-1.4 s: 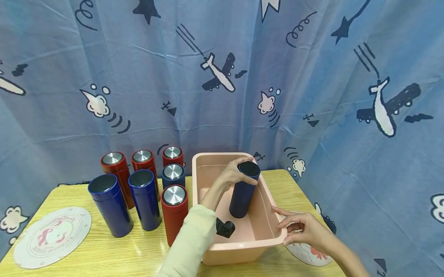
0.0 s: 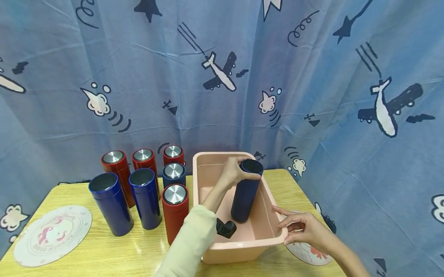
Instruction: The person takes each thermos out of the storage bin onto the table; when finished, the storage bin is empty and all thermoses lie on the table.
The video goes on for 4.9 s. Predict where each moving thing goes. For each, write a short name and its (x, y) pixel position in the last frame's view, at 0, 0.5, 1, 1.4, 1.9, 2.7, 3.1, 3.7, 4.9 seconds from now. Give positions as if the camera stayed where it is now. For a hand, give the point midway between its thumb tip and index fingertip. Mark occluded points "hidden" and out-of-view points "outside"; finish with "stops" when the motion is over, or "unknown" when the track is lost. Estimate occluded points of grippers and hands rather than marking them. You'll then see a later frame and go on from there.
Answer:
matte dark blue thermos with black top: (246, 192) (246, 189) (244, 193) (235, 195) (224, 198) (197, 204) (178, 216) (158, 230) (134, 240)
left hand: (266, 169) (265, 163) (264, 169) (254, 169) (240, 165) (208, 167) (190, 179) (169, 199) (144, 216)

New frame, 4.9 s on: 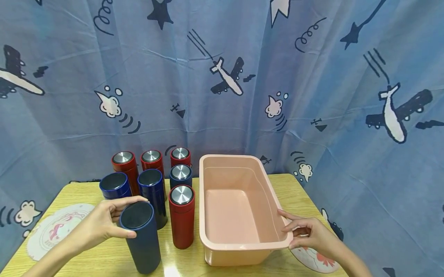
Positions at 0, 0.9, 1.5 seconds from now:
matte dark blue thermos with black top: (142, 238) (144, 230) (147, 227)
left hand: (151, 215) (155, 207) (156, 204)

